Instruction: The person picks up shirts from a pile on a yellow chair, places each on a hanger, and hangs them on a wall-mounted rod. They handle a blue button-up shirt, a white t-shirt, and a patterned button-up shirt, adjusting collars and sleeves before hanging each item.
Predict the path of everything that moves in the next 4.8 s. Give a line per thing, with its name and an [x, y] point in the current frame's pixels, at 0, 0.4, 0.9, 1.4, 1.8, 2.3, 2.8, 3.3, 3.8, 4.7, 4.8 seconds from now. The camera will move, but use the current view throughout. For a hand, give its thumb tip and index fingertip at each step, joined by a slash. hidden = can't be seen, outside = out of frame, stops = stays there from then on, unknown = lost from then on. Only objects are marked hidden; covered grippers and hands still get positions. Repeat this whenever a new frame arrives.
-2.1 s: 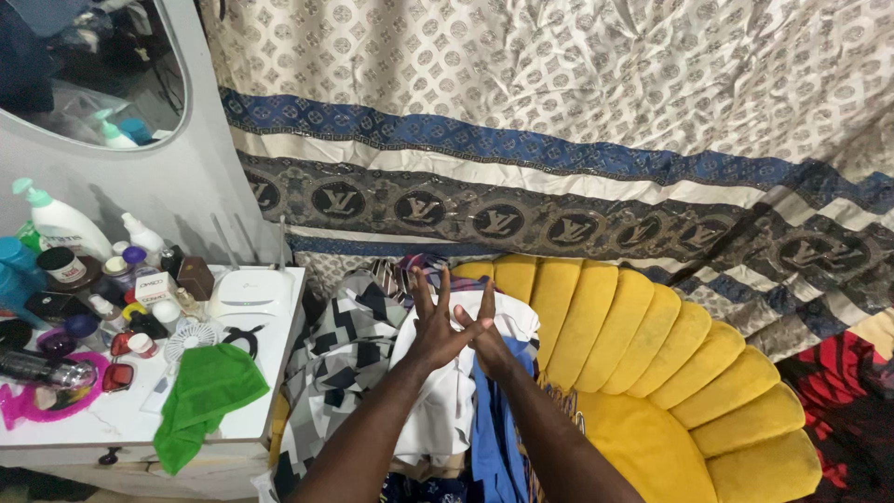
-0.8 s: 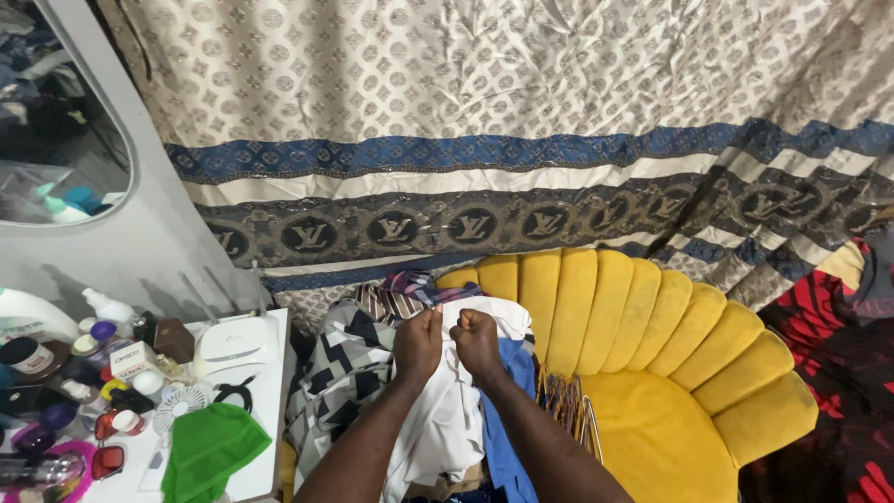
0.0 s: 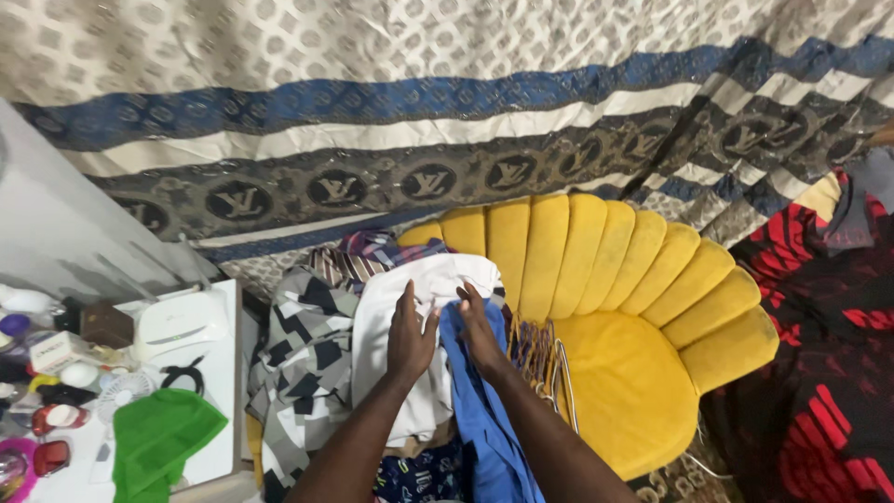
blue button-up shirt: [483, 412] [483, 412] [483, 412] [457, 393] [455, 398] [464, 410] [454, 428] [440, 452] [444, 445] [417, 438] [419, 437]
bunch of clothes hangers: [538, 366] [538, 366] [538, 366] [538, 366] [527, 358] [529, 368] [532, 373] [536, 378] [546, 376] [585, 395] [588, 393]
tan clothes hanger: hidden hidden hidden hidden hidden hidden hidden hidden [520, 339] [506, 350] [506, 350]
left hand: [438, 310]/[408, 280] [465, 319]/[440, 287] [468, 347]/[453, 324] [451, 349]/[438, 324] [451, 350]/[438, 327] [458, 349]/[453, 338] [436, 354]/[438, 354] [413, 386]/[407, 385] [402, 388]/[398, 385] [379, 391]/[375, 385] [382, 389]/[379, 383]
right hand: [467, 306]/[467, 287] [470, 355]/[480, 329] [483, 363]/[487, 344] [517, 383]/[524, 363] [517, 382]/[525, 361] [521, 388]/[524, 366] [528, 391]/[535, 374] [516, 383]/[549, 361] [539, 376]/[569, 361] [598, 372]/[618, 358] [577, 374]/[598, 354]

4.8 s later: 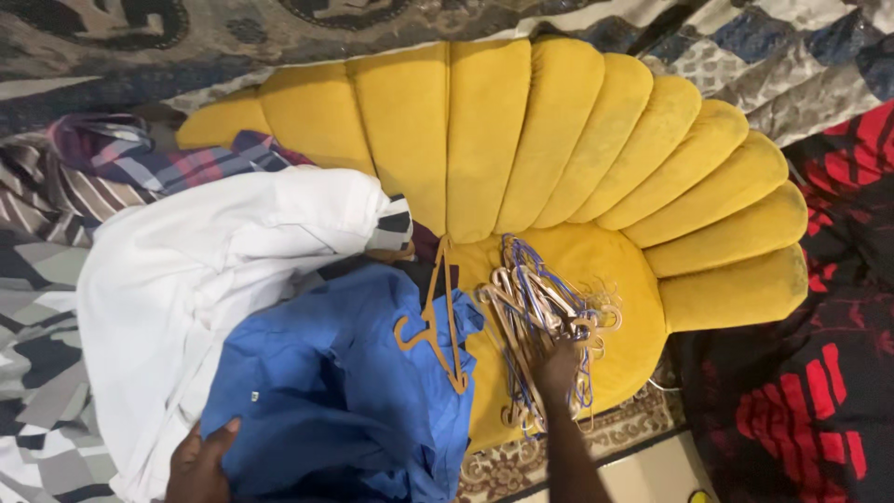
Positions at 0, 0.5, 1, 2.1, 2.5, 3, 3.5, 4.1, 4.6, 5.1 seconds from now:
blue button-up shirt: [345, 391] [351, 390] [332, 415] hidden hidden hidden hidden hidden hidden outside
tan clothes hanger: [440, 319] [450, 312] [469, 331] outside outside outside outside hidden outside hidden
left hand: [233, 426]/[237, 406] [253, 424]/[255, 403] [241, 448]/[249, 429] unknown
right hand: [529, 355]/[560, 329] [447, 360]/[455, 346] [450, 363]/[453, 362] outside outside outside unknown

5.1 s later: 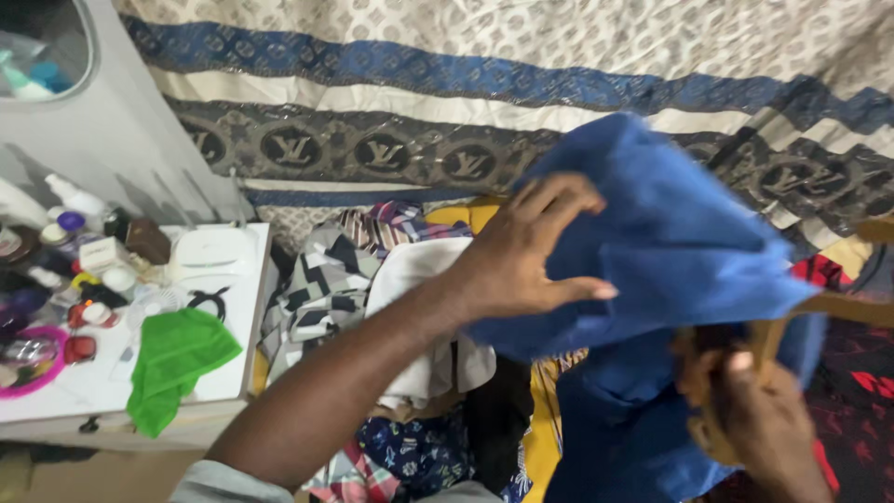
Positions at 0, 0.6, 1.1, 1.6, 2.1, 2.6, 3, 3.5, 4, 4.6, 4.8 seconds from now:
blue button-up shirt: [657, 293] [485, 345] [473, 341] [500, 360] [491, 346] [466, 324] [490, 301] [478, 313] [497, 339] [458, 295] [449, 295]
tan clothes hanger: [761, 335] [626, 332] [535, 268] [564, 235] [545, 235] [553, 166] [572, 138] [579, 145] [588, 196] [494, 96] [469, 99]
left hand: [614, 300]/[600, 204] [658, 302]/[601, 269] [543, 262]/[509, 207] [576, 234]/[528, 208] [540, 176]/[526, 180] [449, 224]/[442, 169] [470, 252]/[452, 241] [489, 261]/[477, 243] [545, 187]/[505, 171] [458, 103]/[415, 118] [429, 105]/[402, 120]
right hand: [747, 354]/[707, 370] [675, 361]/[622, 350] [632, 300]/[625, 306] [574, 149]/[570, 160] [571, 127]/[552, 145] [624, 11]/[600, 45] outside outside/[691, 4] [661, 21]/[636, 21] [478, 268]/[505, 234] [488, 258]/[493, 239]

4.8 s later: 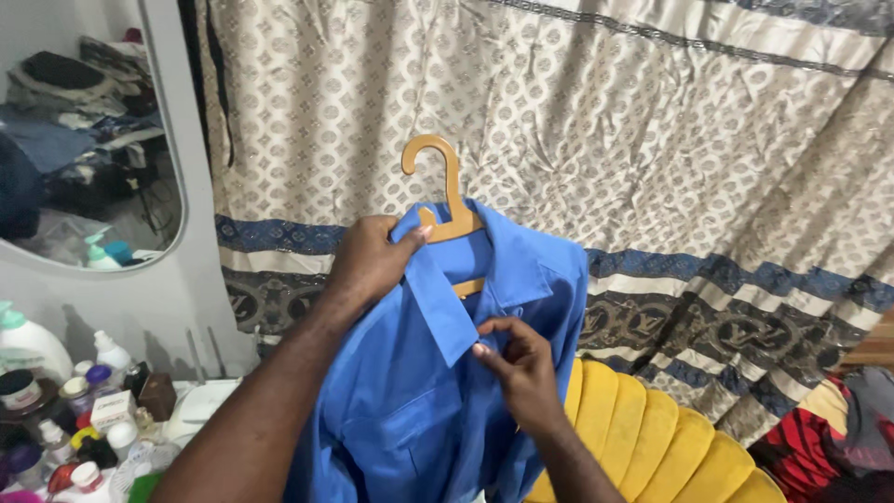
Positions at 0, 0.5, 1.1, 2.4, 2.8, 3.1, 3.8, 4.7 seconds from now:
blue button-up shirt: [440, 377] [439, 404] [443, 406] [434, 420] [437, 424] [439, 425] [438, 418] [444, 415]
tan clothes hanger: [455, 226] [482, 293] [497, 267] [473, 293] [488, 298] [495, 304] stops
left hand: [427, 230]/[408, 241] [454, 378]/[465, 245] [448, 283]/[445, 285] [441, 308]/[448, 314] [443, 310]/[456, 317] [446, 318]/[460, 323] [433, 314]/[450, 320] [433, 322]/[448, 318]
right hand: [473, 347]/[477, 332] [495, 339]/[505, 311] [475, 350]/[494, 311] [489, 348]/[498, 340] [472, 349]/[475, 340] [466, 352]/[471, 344] stops

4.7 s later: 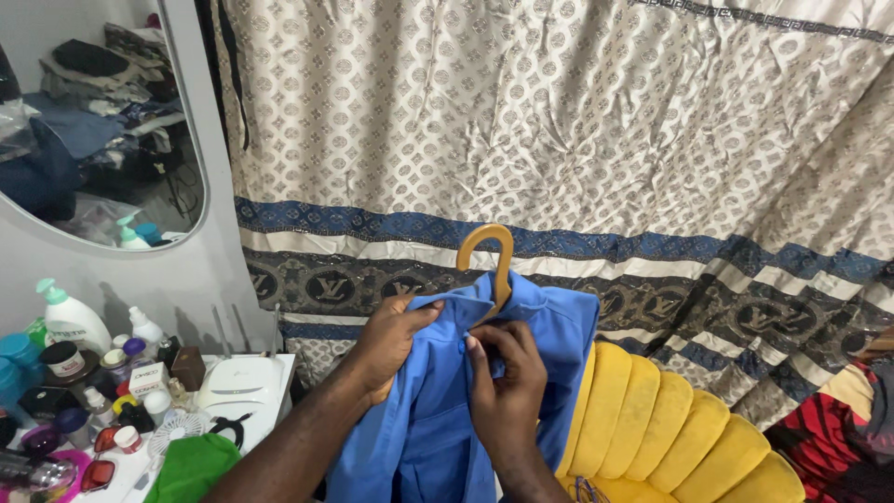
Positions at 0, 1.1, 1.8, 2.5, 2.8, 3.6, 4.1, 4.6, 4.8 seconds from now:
tan clothes hanger: [500, 291] [490, 306] [481, 292] [483, 289] [484, 288] [490, 298] [483, 296] [496, 315] [497, 311]
left hand: [436, 310]/[451, 305] [455, 346]/[444, 336] [444, 330]/[443, 323] [443, 332]/[446, 321] [445, 329]/[448, 320] [455, 347]/[453, 330] [458, 349]/[459, 320] [459, 368]/[443, 347] [461, 364]/[442, 348]
right hand: [472, 340]/[472, 334] [483, 343]/[485, 337] [457, 371]/[462, 348] [458, 369]/[468, 351] [457, 368]/[467, 347] [459, 372]/[470, 346] [462, 369]/[476, 354] [471, 374]/[481, 359] [477, 375]/[482, 360]

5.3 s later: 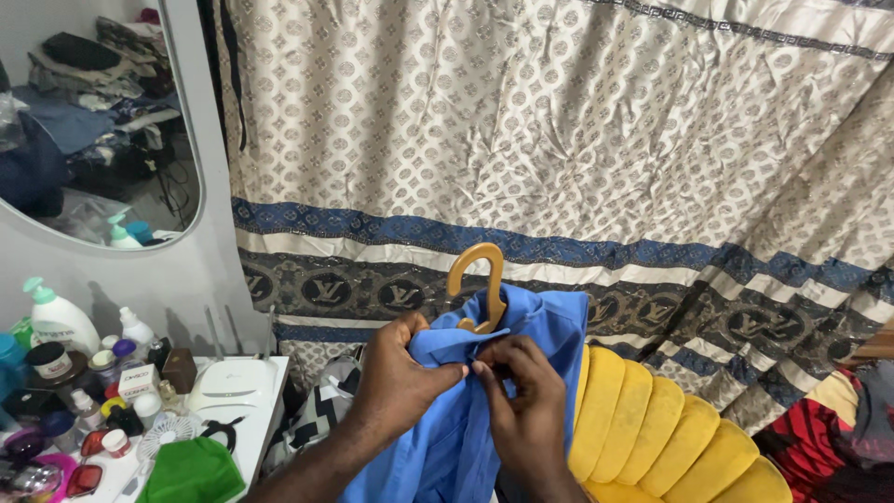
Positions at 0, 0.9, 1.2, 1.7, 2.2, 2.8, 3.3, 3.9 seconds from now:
tan clothes hanger: [492, 313] [486, 305] [485, 301] [482, 298] [478, 301] [490, 312] [486, 310] [481, 305]
left hand: [462, 366]/[434, 353] [465, 351]/[437, 350] [462, 351]/[436, 348] [456, 343]/[437, 347] [454, 348]/[445, 341] [462, 366]/[428, 354] [464, 351]/[437, 344] [462, 352]/[446, 346]

